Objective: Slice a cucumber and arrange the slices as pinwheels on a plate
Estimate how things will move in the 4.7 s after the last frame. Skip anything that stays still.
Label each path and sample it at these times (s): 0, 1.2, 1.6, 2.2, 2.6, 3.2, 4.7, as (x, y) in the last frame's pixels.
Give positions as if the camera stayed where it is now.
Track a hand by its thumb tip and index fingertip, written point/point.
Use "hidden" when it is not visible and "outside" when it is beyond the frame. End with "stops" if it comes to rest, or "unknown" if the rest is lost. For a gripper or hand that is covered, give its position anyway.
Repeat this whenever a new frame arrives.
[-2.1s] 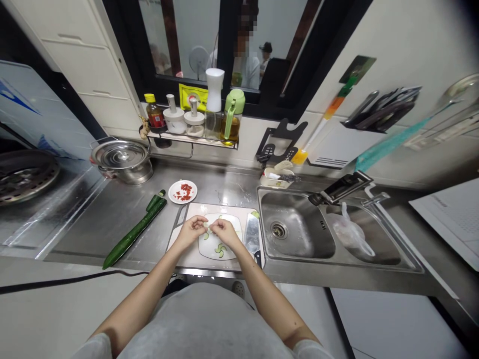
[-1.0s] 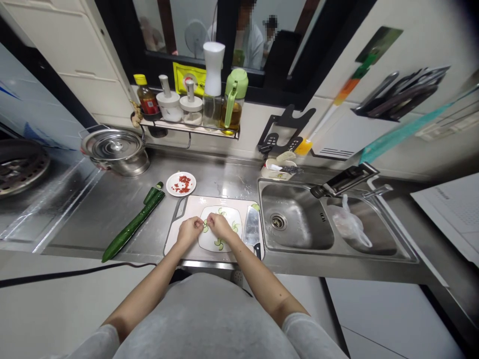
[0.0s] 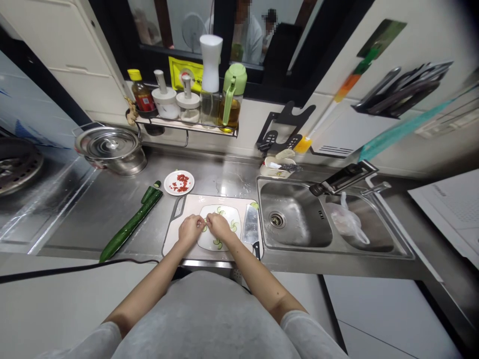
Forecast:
left hand: (204, 223)/(203, 224) (203, 223)/(201, 222) (203, 223)/(201, 222) (204, 223)/(202, 222) (202, 218)/(201, 218) (179, 192)/(180, 192) (185, 182)/(183, 183)
right hand: (208, 222)/(207, 223) (218, 223)/(218, 222) (210, 224)/(212, 225) (212, 223)/(213, 222) (229, 218)/(228, 221) (239, 220)/(237, 224) (238, 226)/(235, 230)

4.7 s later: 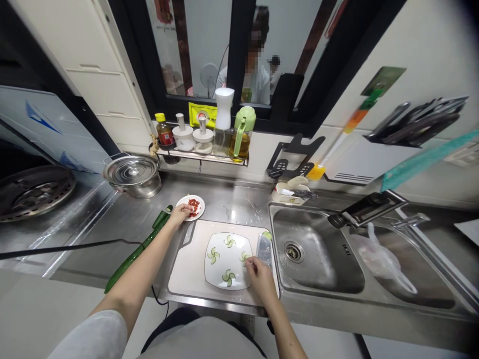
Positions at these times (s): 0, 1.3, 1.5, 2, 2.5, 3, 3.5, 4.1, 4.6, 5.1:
small red chili piece: (190, 208) (222, 230) (220, 228) (227, 238) (227, 241) stops
left hand: (195, 208)/(192, 209) (225, 234)/(226, 230) (219, 231)/(221, 227) (225, 239)/(226, 236) (226, 243)/(227, 240) (228, 244)/(227, 240) (224, 240)/(226, 240) (226, 239)/(227, 239) (215, 234)/(216, 233) (183, 216)/(183, 215)
right hand: (248, 261)/(245, 265) (227, 235)/(226, 237) (233, 234)/(232, 236) (230, 240)/(230, 242) (230, 240)/(230, 241) (230, 240)/(230, 241) (230, 241)/(230, 241) (233, 240)/(231, 240) (236, 246)/(235, 247) (251, 247)/(248, 248)

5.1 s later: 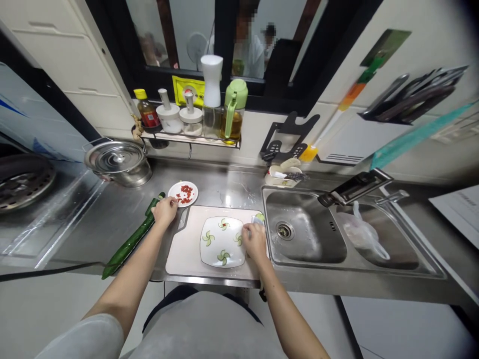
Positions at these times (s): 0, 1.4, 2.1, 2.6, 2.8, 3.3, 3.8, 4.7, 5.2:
small red chili piece: hidden hidden (186, 196) (203, 202) (217, 216) (232, 229) (238, 232) (238, 238) (239, 237)
left hand: (177, 203)/(176, 201) (179, 197)/(179, 198) (187, 197)/(187, 196) (204, 201)/(204, 199) (218, 215)/(218, 209) (231, 231)/(234, 220) (237, 233)/(240, 222) (235, 237)/(235, 232) (236, 237)/(236, 234)
right hand: (245, 228)/(242, 229) (243, 231)/(240, 231) (243, 231)/(240, 232) (237, 221)/(233, 221) (233, 218)/(229, 216) (234, 229)/(231, 229) (240, 230)/(239, 232) (240, 237)/(240, 238) (240, 237)/(239, 238)

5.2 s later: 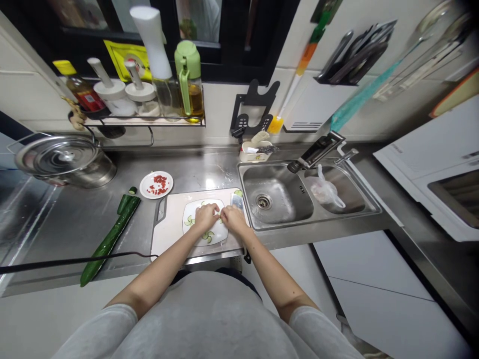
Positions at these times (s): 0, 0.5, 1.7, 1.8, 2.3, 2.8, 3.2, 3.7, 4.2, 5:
small red chili piece: hidden hidden hidden hidden hidden hidden (169, 183) (190, 210) (205, 230) (205, 235)
left hand: (218, 215)/(218, 212) (219, 214)/(218, 211) (159, 193)/(159, 193) (156, 192)/(158, 191) (164, 186)/(166, 186) (167, 184)/(167, 186) (172, 182)/(172, 186) (193, 210)/(192, 212) (204, 231)/(205, 232) (201, 231)/(202, 233)
right hand: (222, 214)/(222, 215) (224, 213)/(223, 214) (219, 213)/(216, 215) (219, 214)/(217, 215) (221, 215)/(218, 216) (223, 217)/(220, 217) (223, 217)/(220, 217) (211, 214)/(209, 216) (212, 229)/(212, 232) (210, 236)/(208, 239)

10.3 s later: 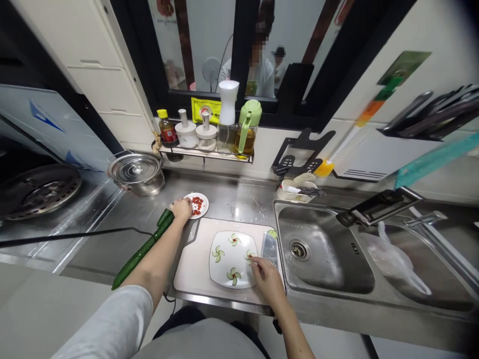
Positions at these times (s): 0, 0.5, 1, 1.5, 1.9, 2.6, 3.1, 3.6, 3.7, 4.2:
small red chili piece: hidden hidden hidden (193, 204) (195, 207) (198, 212) (221, 240) (220, 243) (219, 243) (216, 251)
right hand: (254, 263)/(248, 259) (254, 260)/(249, 258) (255, 260)/(249, 258) (251, 261)/(246, 260) (254, 263)/(249, 260) (262, 266)/(256, 262) (236, 250)/(232, 247) (222, 246)/(220, 247) (222, 246)/(220, 248) (219, 250)/(218, 253)

